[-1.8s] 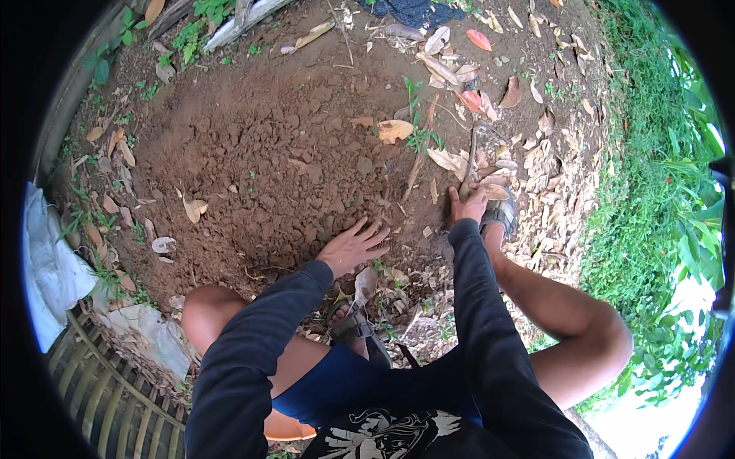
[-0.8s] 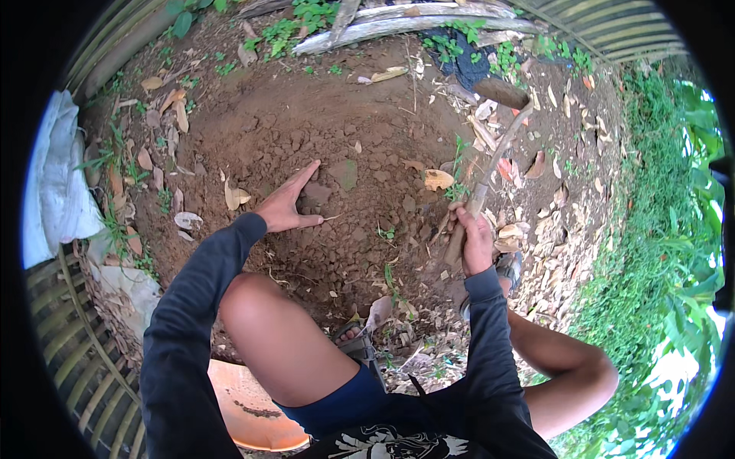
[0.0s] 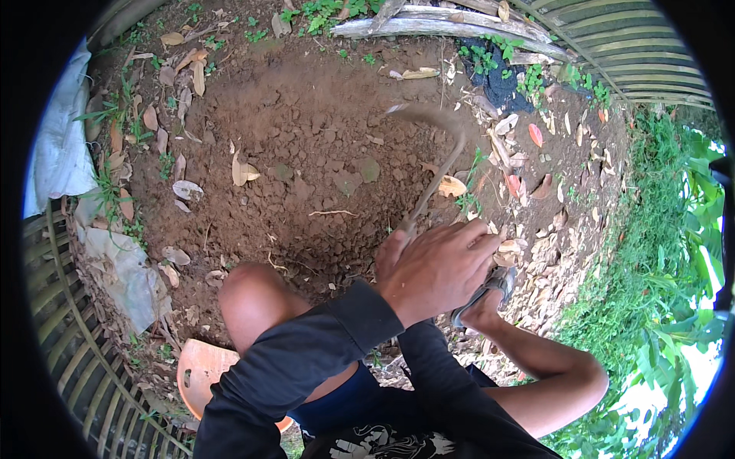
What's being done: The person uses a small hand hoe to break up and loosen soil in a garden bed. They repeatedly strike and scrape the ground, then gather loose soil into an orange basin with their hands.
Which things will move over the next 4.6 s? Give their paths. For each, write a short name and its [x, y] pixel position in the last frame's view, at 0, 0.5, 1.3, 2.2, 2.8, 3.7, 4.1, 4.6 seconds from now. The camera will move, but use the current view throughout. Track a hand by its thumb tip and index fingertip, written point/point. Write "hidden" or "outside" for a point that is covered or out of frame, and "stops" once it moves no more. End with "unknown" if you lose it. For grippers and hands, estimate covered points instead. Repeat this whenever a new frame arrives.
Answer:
small hand hoe: [432, 189] [383, 215] [415, 208] [333, 194] [359, 203] [361, 184] [417, 142] [394, 188]
left hand: [486, 262]/[490, 243] [476, 263]/[482, 248] [472, 269]/[477, 255] [476, 264]/[482, 256] [477, 261]/[481, 258] [496, 262]/[499, 252] [507, 275]/[503, 256] [493, 257]/[503, 236]
right hand: [403, 234]/[397, 223] [375, 258]/[388, 250] [380, 263]/[388, 256] [346, 230]/[363, 231] [368, 252]/[386, 249] [364, 241]/[379, 238] [407, 195]/[404, 207] [384, 232]/[400, 236]

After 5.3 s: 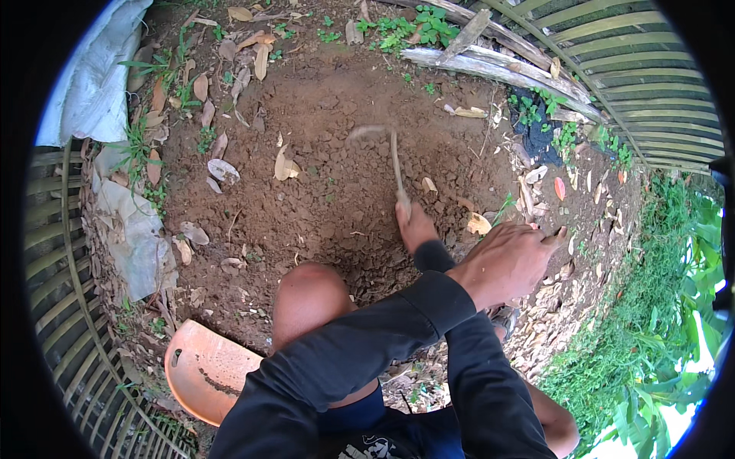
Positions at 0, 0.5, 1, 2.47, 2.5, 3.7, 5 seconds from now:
small hand hoe: [397, 170] [450, 190] [417, 237] [455, 151] [442, 146] [377, 69] [387, 118]
left hand: [529, 271]/[539, 250] [518, 226]/[509, 223] [512, 272]/[510, 266] [421, 116]/[418, 108] [401, 118]/[399, 113] [200, 224]/[184, 219] [332, 311]/[309, 290]
right hand: [398, 204]/[408, 210] [441, 262]/[451, 251] [391, 294]/[397, 284] [480, 176]/[498, 165] [476, 173]/[494, 162] [393, 99]/[398, 123] [406, 155]/[408, 178]

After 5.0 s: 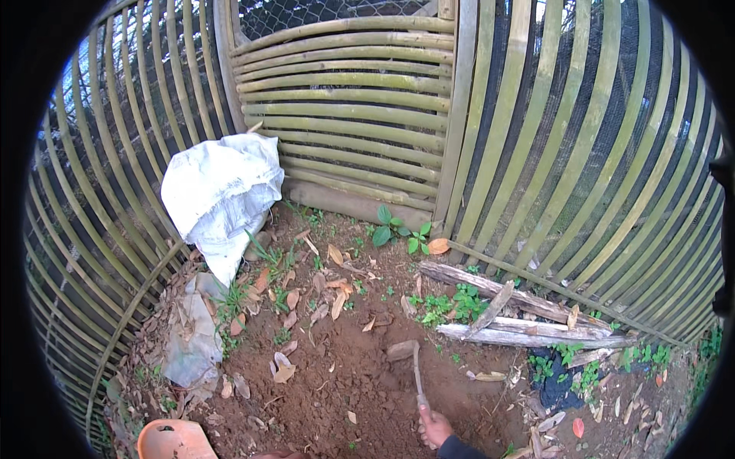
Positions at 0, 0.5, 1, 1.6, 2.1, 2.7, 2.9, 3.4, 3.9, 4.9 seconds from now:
small hand hoe: [417, 376] [431, 365] [436, 383] [458, 394] [455, 414] [532, 388] [473, 431] [475, 437] [460, 435] [445, 412]
right hand: [423, 407]/[422, 425] [428, 394]/[428, 413] [424, 412]/[425, 430] [460, 428]/[455, 447] [459, 447]/outside [515, 429]/[497, 446] [458, 456]/outside outside [454, 458]/outside [439, 440]/[433, 457]

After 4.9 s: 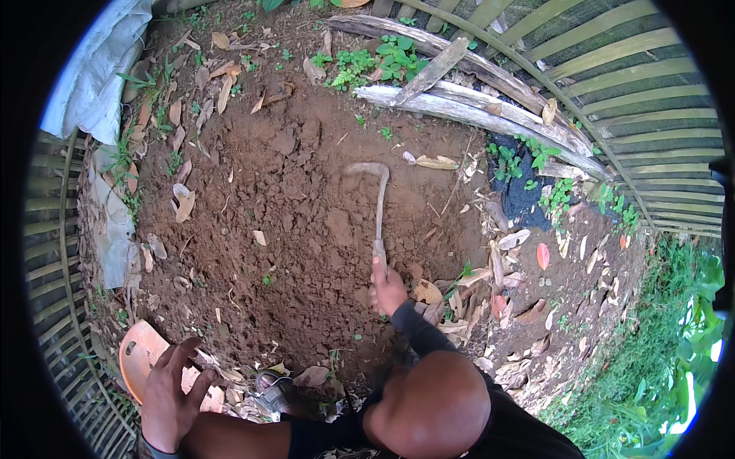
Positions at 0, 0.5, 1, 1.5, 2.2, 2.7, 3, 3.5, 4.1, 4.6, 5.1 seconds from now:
small hand hoe: [380, 212] [383, 182] [319, 52] [317, 109] [309, 125] outside [327, 165] outside outside [306, 7] [280, 117]
left hand: [209, 377]/[193, 344] [213, 388]/[192, 355] [218, 395]/[194, 357] [211, 405]/[192, 362] [214, 404]/[195, 360] [213, 408]/[195, 363] [213, 407]/[194, 362] [227, 415]/[199, 373] [215, 412]/[194, 372] [223, 416]/[199, 373] [223, 411]/[197, 368]
right hand: [376, 254]/[374, 277] [386, 219]/[386, 237] [313, 70]/[314, 90] [324, 144]/[338, 161] [304, 157]/[320, 154] outside/[387, 9] [334, 213]/[338, 229] outside/[358, 1] [361, 13]/[344, 51] [308, 66]/[315, 95] [307, 164]/[325, 170]

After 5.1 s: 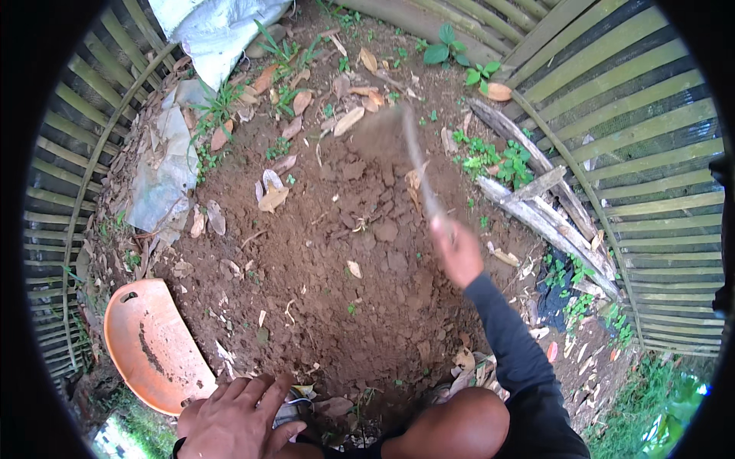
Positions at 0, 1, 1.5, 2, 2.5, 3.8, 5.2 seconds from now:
small hand hoe: [420, 172] [391, 232] [412, 234] [492, 215] [512, 255] [516, 204] [416, 66]
left hand: [300, 428]/[282, 378] [297, 431]/[275, 379] [304, 416]/[290, 371] [389, 285]/[389, 273] [391, 280]/[390, 271] [196, 265]/[190, 245] [265, 204]/[265, 193]
right hand: [434, 225]/[435, 233] [415, 270]/[419, 288] [422, 270]/[424, 287] [471, 272]/[469, 276] [489, 312]/[487, 312] [484, 232]/[468, 243] [400, 124]/[404, 142]

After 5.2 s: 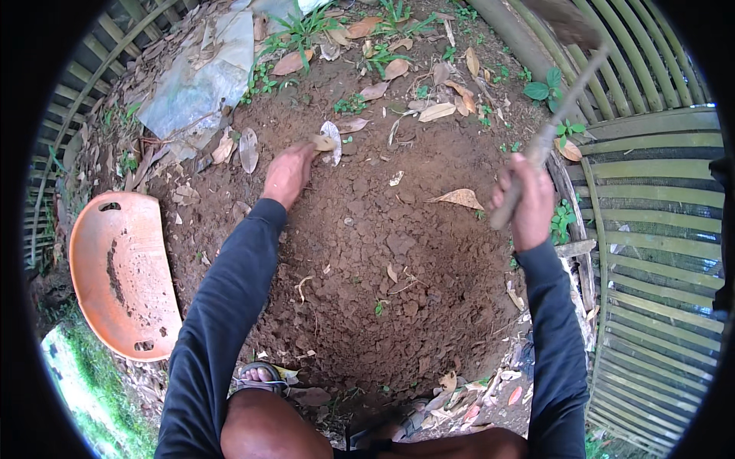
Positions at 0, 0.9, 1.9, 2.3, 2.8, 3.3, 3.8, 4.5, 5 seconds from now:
small hand hoe: [560, 112] [429, 182] [438, 297] [470, 340] [461, 325] [468, 330] [479, 375] [485, 370] [436, 363]
tan dry leaf: [323, 143] [217, 122] stops
left hand: [310, 157]/[313, 145] [305, 166]/[306, 149] [261, 212]/[262, 188] [393, 264]/[383, 228] [414, 274]/[413, 228] [412, 266]/[415, 240] [421, 302]/[434, 282] [252, 277]/[254, 266] [242, 291]/[244, 280]
right hand: [520, 154]/[511, 170] [437, 218]/[444, 225] [436, 338]/[444, 334] [433, 367]/[434, 366] [447, 346]/[445, 354] [440, 366]/[439, 367] [439, 382]/[440, 383] [434, 381]/[431, 381] [426, 393]/[428, 391]

